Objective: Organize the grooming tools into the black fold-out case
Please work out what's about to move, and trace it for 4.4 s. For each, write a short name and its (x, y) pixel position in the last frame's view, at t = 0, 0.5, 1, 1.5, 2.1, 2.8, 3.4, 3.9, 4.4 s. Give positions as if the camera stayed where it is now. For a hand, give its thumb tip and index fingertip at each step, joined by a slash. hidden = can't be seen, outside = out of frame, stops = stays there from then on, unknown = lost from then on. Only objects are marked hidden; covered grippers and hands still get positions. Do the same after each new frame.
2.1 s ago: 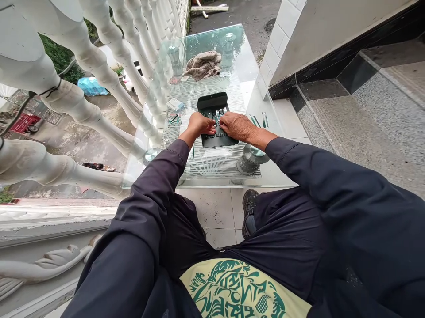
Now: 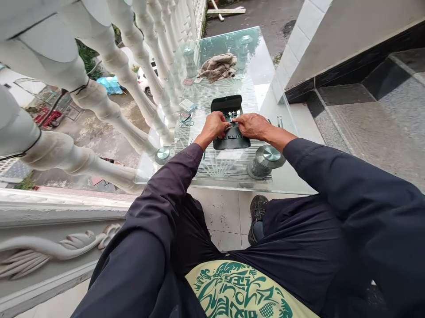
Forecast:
metal cuticle nipper: (188, 115) (188, 115) (177, 110) (218, 108) (227, 95) (227, 104) (231, 101) (226, 102) (226, 106)
left hand: (230, 123)/(226, 122) (185, 127)/(183, 121) (174, 121)/(176, 118) (218, 110)/(215, 107) (221, 103)/(218, 99) (229, 112)/(223, 110) (221, 116)/(220, 112) stops
right hand: (238, 125)/(230, 121) (239, 124)/(232, 120) (239, 121)/(234, 119) (223, 108)/(218, 110) (228, 91)/(230, 95) (217, 95)/(226, 99) (223, 103)/(232, 98) (222, 101)/(224, 98) (221, 115)/(221, 108)

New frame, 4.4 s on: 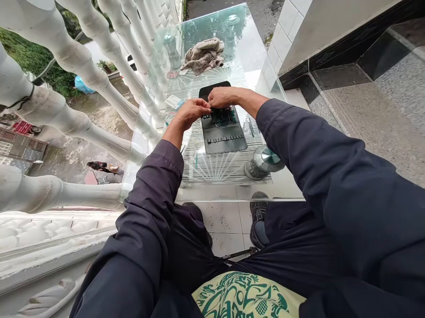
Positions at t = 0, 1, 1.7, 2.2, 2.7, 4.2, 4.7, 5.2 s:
metal cuticle nipper: (216, 103) (218, 110) (216, 112) (215, 112) (213, 114) stops
right hand: (212, 113)/(211, 105) (207, 103)/(211, 100) (210, 102)/(213, 105) (215, 106)/(212, 106) (220, 108)/(212, 105) (216, 110)/(210, 105) stops

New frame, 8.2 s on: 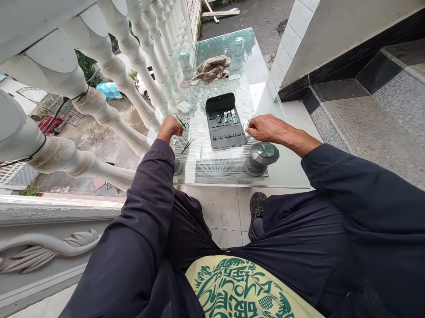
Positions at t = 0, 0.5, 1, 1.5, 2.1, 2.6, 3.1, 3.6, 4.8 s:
green-handled scissors: hidden (181, 128) (205, 132) (210, 133) (210, 128) (211, 125) (213, 122) (214, 120) (215, 119)
right hand: (247, 131)/(249, 136) (245, 132)/(249, 136) (246, 131)/(248, 136) (247, 130)/(249, 135) (229, 143)/(227, 144) (233, 141)/(227, 144) (235, 142)/(226, 144) stops

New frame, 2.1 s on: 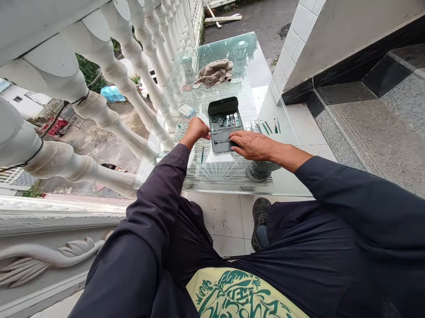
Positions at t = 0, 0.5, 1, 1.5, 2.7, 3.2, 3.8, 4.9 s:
green-handled scissors: (212, 132) (213, 129) (215, 126) (216, 124) stops
right hand: (231, 147)/(230, 148) (236, 146)/(229, 148) (238, 147)/(229, 148) (238, 146)/(228, 147) (240, 147)/(229, 149) (239, 147)/(229, 149) (238, 144)/(230, 148) (234, 144)/(226, 145)

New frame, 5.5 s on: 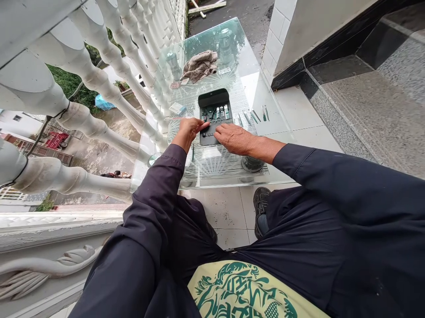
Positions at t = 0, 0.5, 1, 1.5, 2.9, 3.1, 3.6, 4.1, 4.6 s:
green-handled scissors: (205, 117) (204, 119) (204, 121) hidden hidden hidden (195, 121) stops
right hand: (224, 137)/(217, 139) (223, 137)/(216, 139) (222, 131)/(214, 130) (221, 131)/(206, 127) (219, 125)/(208, 123) (221, 123)/(208, 117) (267, 109)/(268, 108) (273, 113)/(280, 111) (273, 113)/(279, 112)

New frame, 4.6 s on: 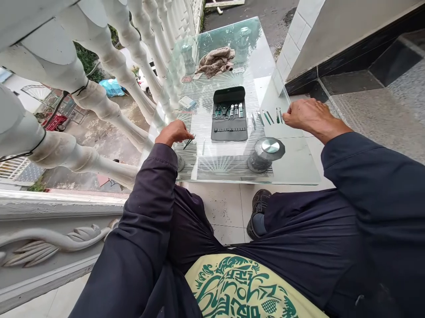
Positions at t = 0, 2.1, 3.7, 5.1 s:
dark slim tweezers: (188, 142) (214, 128) (212, 132) (212, 132)
left hand: (193, 141)/(187, 138) (208, 132)/(211, 131) (198, 151)/(204, 146) (206, 135)/(201, 139)
right hand: (286, 116)/(292, 116) (239, 142)/(228, 142) (274, 107)/(273, 105) (266, 122)/(270, 113)

